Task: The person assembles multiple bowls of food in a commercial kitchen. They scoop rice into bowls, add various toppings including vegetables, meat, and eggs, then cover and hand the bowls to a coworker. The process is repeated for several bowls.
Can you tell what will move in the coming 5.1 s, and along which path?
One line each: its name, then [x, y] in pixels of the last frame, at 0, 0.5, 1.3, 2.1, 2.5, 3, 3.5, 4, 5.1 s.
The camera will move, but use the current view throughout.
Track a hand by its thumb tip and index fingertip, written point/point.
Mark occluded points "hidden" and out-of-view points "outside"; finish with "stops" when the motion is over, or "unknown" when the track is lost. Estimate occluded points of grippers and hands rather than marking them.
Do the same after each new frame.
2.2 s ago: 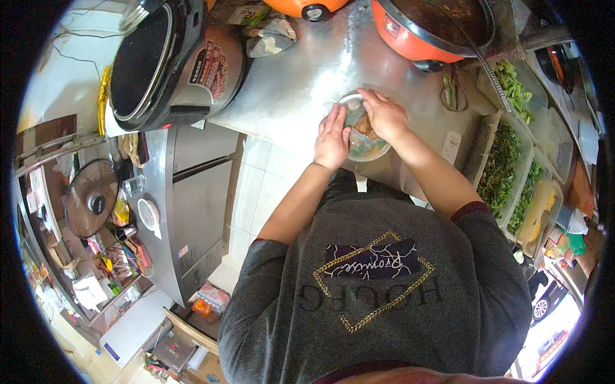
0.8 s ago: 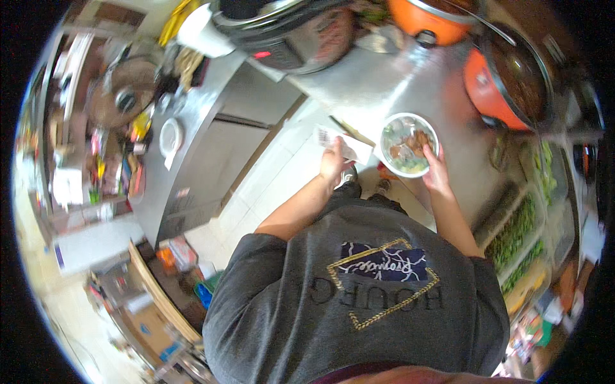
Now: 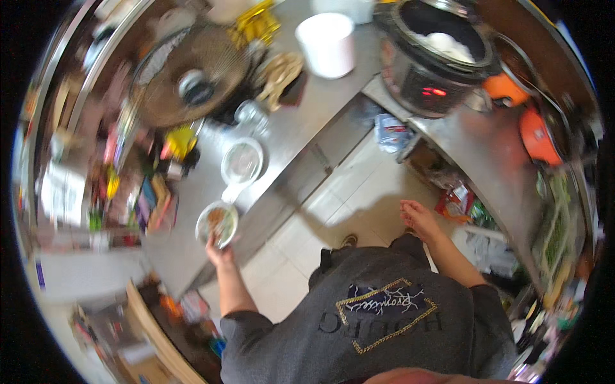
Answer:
lidded white bowl of food: [217, 225] [191, 210] [338, 67] hidden hidden hidden hidden hidden hidden
long printed receipt: hidden hidden [539, 11] [545, 180] [543, 189] [518, 193] [524, 199] [519, 209] hidden
black frying pan with tongs: hidden hidden hidden [492, 371] [492, 371] [492, 371] [492, 371] [489, 368] outside
left hand: [211, 231]/[213, 228] [213, 200]/[207, 205] [490, 68]/[479, 48] [545, 147]/[545, 147] [541, 150]/[540, 150] [500, 190]/[505, 177] [506, 203]/[516, 192] [461, 258]/[470, 248] outside
right hand: [406, 204]/[401, 203] [531, 57]/[529, 45] [533, 51]/[530, 31] [515, 223]/[519, 209] [518, 224]/[521, 211] [501, 220]/[507, 213] [476, 377]/[473, 383] [471, 377]/[465, 379] outside

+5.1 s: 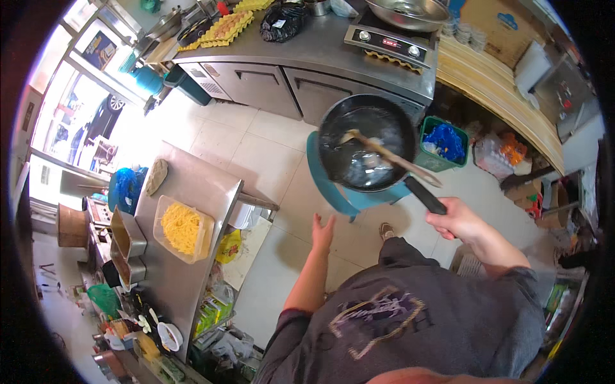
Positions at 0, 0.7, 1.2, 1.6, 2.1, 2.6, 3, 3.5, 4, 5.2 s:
black frying pan with tongs: [367, 143] [472, 98] [478, 67] [473, 47] [431, 20] [398, 14] [398, 14] [398, 14] hidden hidden
teal chair: [351, 187] [298, 240] [290, 234] [290, 234] [290, 234] [290, 234] [290, 234] [290, 234] [290, 234] hidden
steel basin with strainer: [407, 12] [407, 12] [407, 12] [401, 7] outside [291, 37] [295, 37] [301, 19] [295, 29] hidden
left hand: [328, 220]/[317, 218] [262, 287]/[261, 294] [313, 77]/[306, 78] [368, 19]/[364, 23] [274, 28]/[275, 31] [257, 87]/[257, 87] [270, 81]/[274, 83] [272, 58]/[282, 70] [335, 262]/[338, 268] outside
right hand: [426, 219]/[432, 221] [505, 164]/[506, 171] [508, 130]/[510, 139] [501, 103]/[505, 110] [460, 58]/[463, 66] [419, 36]/[421, 42] [419, 63]/[426, 56] [408, 69]/[421, 54] [384, 125]/[377, 120] outside

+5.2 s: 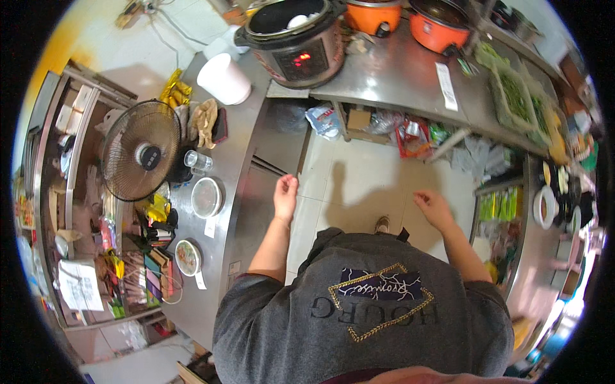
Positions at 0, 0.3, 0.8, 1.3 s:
white rice scoop: [298, 20] [298, 20] [298, 22] [282, 45]
empty white takeaway bowl: [214, 71] [214, 71] [214, 71] [183, 94]
left hand: [294, 179]/[292, 177] [233, 114]/[225, 111] [220, 83]/[219, 83] [194, 97]/[188, 102]
right hand: [416, 200]/[417, 195] [359, 59]/[355, 53] [319, 23]/[323, 19] [301, 34]/[295, 36]

